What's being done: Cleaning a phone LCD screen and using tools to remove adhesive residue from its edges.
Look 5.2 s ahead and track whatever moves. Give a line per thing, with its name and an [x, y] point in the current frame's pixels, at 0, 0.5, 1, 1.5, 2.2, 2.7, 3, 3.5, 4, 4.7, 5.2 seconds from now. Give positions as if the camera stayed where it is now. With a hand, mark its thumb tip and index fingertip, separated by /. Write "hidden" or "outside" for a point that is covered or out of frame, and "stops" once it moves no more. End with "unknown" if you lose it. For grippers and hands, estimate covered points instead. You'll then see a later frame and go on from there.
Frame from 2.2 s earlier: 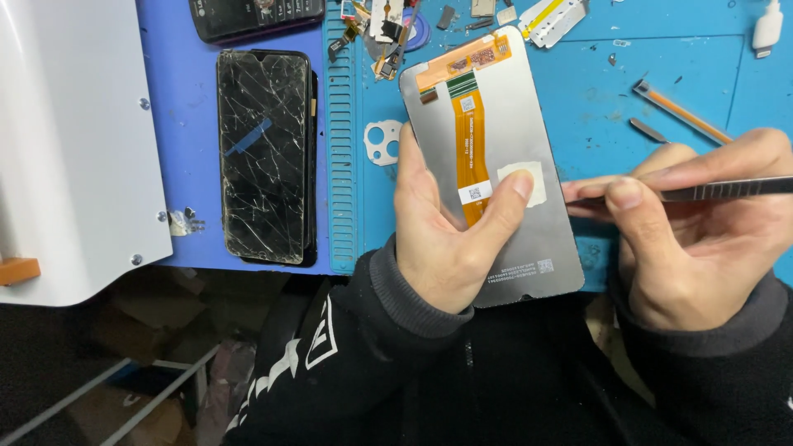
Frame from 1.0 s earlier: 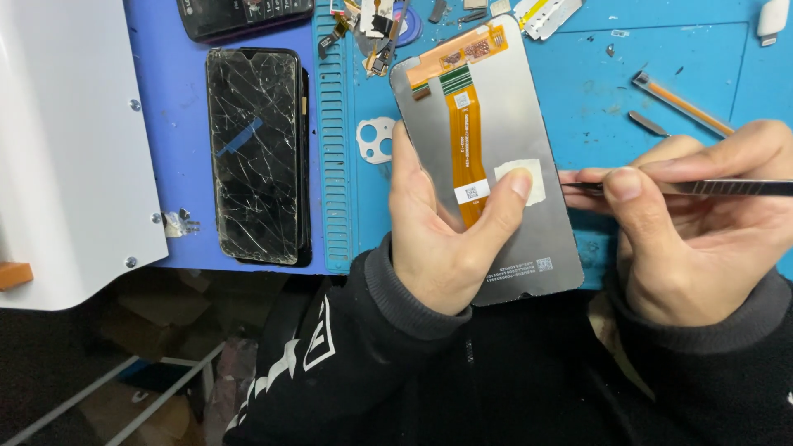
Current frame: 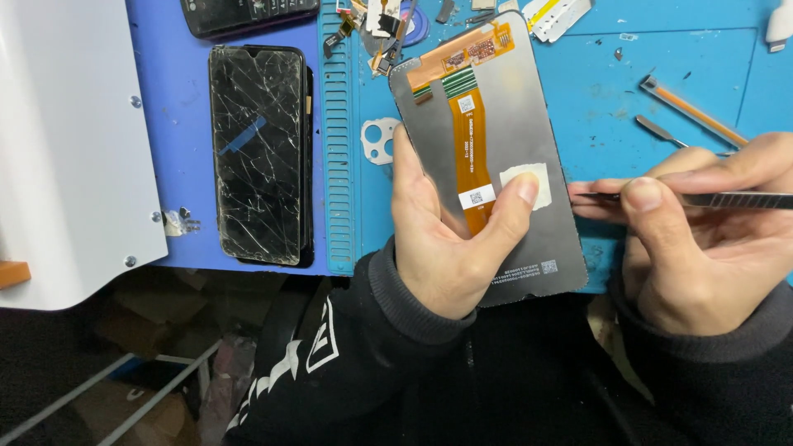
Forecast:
left hand: [526, 188]/[469, 108] [527, 189]/[474, 111] [529, 189]/[476, 116] [528, 187]/[482, 119] [523, 185]/[475, 110] [521, 185]/[470, 112] [521, 185]/[469, 111] [521, 185]/[467, 112] [519, 182]/[467, 113] [515, 177]/[465, 111] [515, 174]/[465, 107]
right hand: [643, 175]/[692, 180] [636, 176]/[674, 183] [635, 176]/[685, 181] [633, 176]/[684, 184] [638, 179]/[682, 188] [634, 185]/[678, 192] [641, 186]/[682, 186] [636, 182]/[678, 182] [633, 183]/[680, 187] [635, 183]/[679, 189] [648, 178]/[690, 179]

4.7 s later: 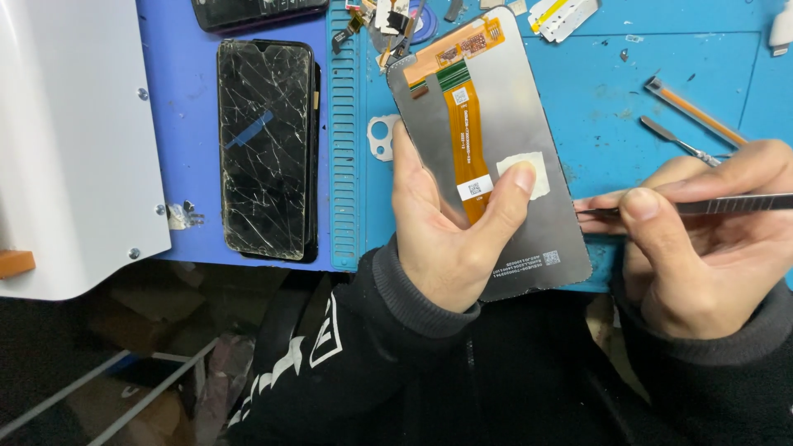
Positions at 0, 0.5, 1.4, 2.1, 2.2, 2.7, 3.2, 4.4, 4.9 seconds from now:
left hand: [521, 175]/[471, 108] [520, 172]/[471, 104] [520, 173]/[469, 105] [519, 173]/[469, 104] [518, 173]/[468, 104] [519, 174]/[466, 104] [520, 174]/[456, 99] [519, 171]/[463, 105] [517, 170]/[457, 97]

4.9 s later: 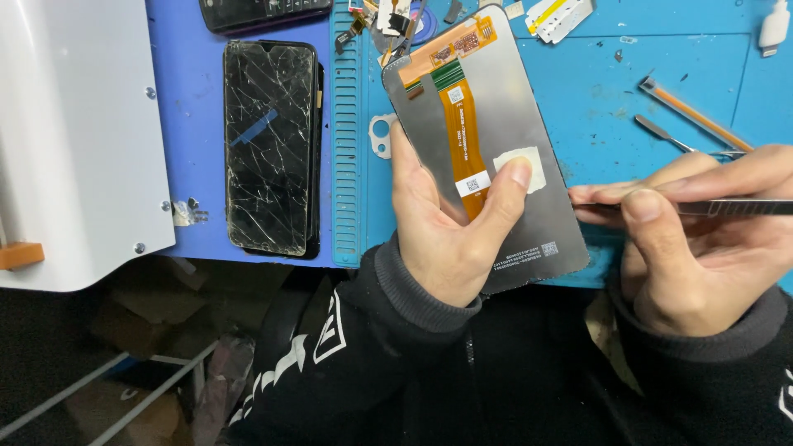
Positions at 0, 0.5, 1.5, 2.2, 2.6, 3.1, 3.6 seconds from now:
cracked phone LCD panel with orange flex cable: [484, 154] [373, 127] [545, 233] [529, 230] [532, 222] stops
metal tweezers: [709, 207] [753, 186] [698, 158] [739, 170] [737, 161] [731, 174] [726, 177]
left hand: [518, 168]/[459, 96] [409, 160]/[313, 79] [523, 237]/[531, 227] [533, 180]/[545, 154] [541, 177]/[555, 157] [543, 173]/[554, 159] [544, 173]/[558, 153]
right hand: [649, 179]/[680, 176] [711, 174]/[708, 173] [613, 230]/[612, 230] [702, 164]/[669, 166] [734, 168]/[738, 161] [708, 176]/[716, 169] [692, 177]/[705, 170]

